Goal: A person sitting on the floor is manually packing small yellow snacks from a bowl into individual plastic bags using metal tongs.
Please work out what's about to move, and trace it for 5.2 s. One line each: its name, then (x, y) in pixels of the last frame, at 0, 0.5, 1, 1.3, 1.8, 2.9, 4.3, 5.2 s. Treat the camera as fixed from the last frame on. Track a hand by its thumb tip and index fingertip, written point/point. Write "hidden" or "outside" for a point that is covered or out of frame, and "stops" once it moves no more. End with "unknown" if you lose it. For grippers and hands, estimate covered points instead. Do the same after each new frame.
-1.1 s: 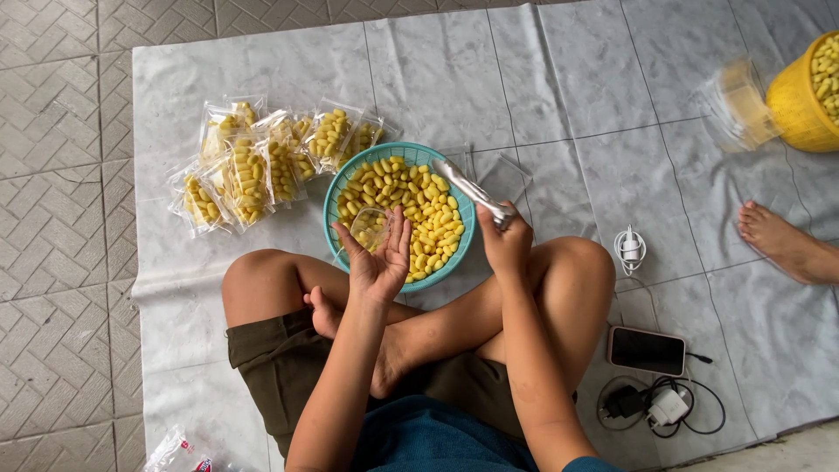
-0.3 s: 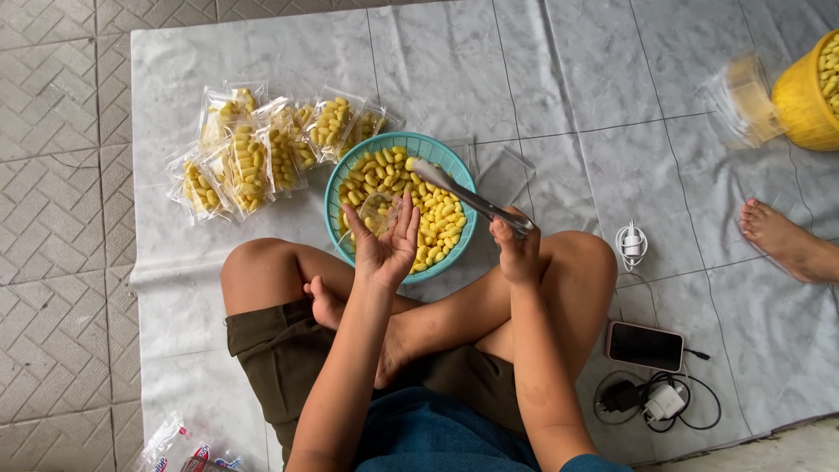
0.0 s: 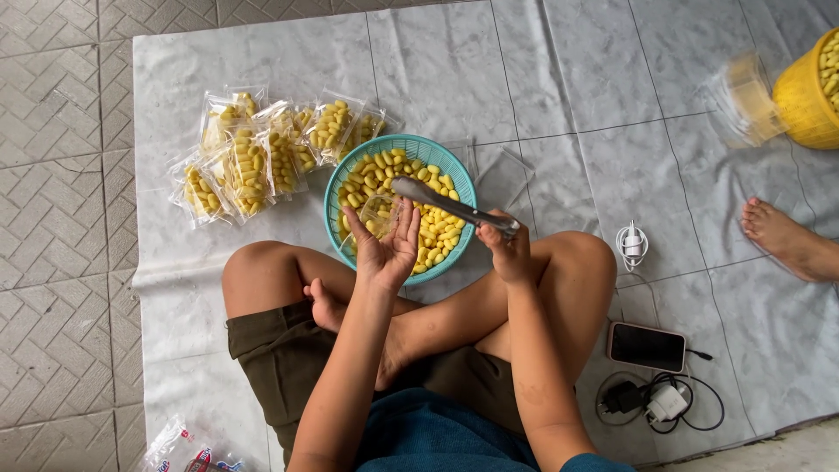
metal tongs: (455, 206) (447, 194) (449, 192) (446, 216) (446, 216) (456, 195) (426, 208) (368, 199)
small clear plastic bag: (378, 216) (372, 219) (370, 219) (373, 220) (371, 219) (370, 221) (361, 214) (327, 207)
left hand: (342, 210)/(394, 210) (336, 211)/(388, 210) (334, 212)/(386, 210) (337, 212)/(392, 209) (336, 211)/(388, 206) (332, 218)/(389, 209) (318, 210)/(385, 204) (283, 199)/(349, 188)
right hand: (480, 222)/(476, 235) (442, 202)/(468, 219) (471, 207)/(471, 228) (475, 229)/(472, 238) (475, 228)/(475, 236) (480, 205)/(478, 232) (458, 229)/(472, 194) (388, 221)/(413, 181)

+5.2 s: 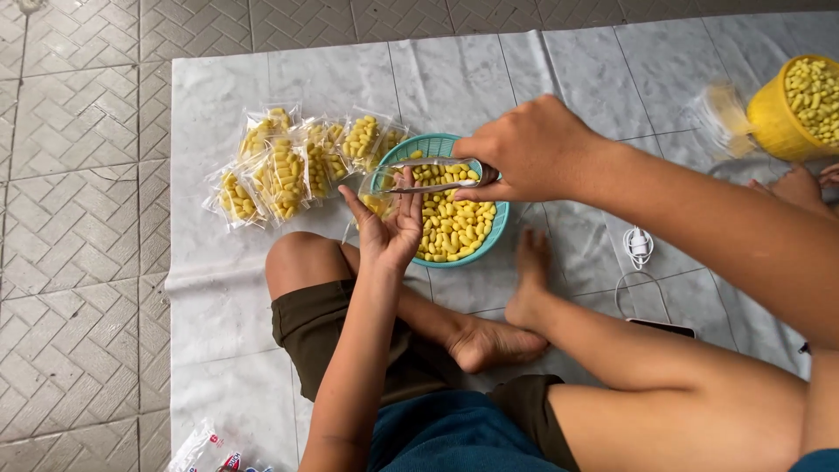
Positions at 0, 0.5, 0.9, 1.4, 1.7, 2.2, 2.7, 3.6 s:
metal tongs: (439, 176) (450, 136) (507, 131) (491, 174) (493, 173) (498, 172) (527, 148) (518, 155)
small clear plastic bag: (379, 198) (396, 176) (411, 173) (414, 172) (412, 173) (412, 174) (424, 173) (419, 175)
left hand: (342, 189)/(397, 182) (364, 169)/(415, 171) (381, 167)/(430, 176) (385, 160)/(433, 171) (382, 161)/(430, 172) (379, 168)/(433, 172) (393, 166)/(442, 178) (385, 167)/(436, 176)
right hand: (457, 194)/(479, 159) (465, 153)/(459, 118) (530, 136)/(524, 113) (497, 182)/(501, 168) (499, 180)/(501, 168) (503, 178)/(506, 167) (534, 153)/(541, 139) (531, 156)/(539, 152)

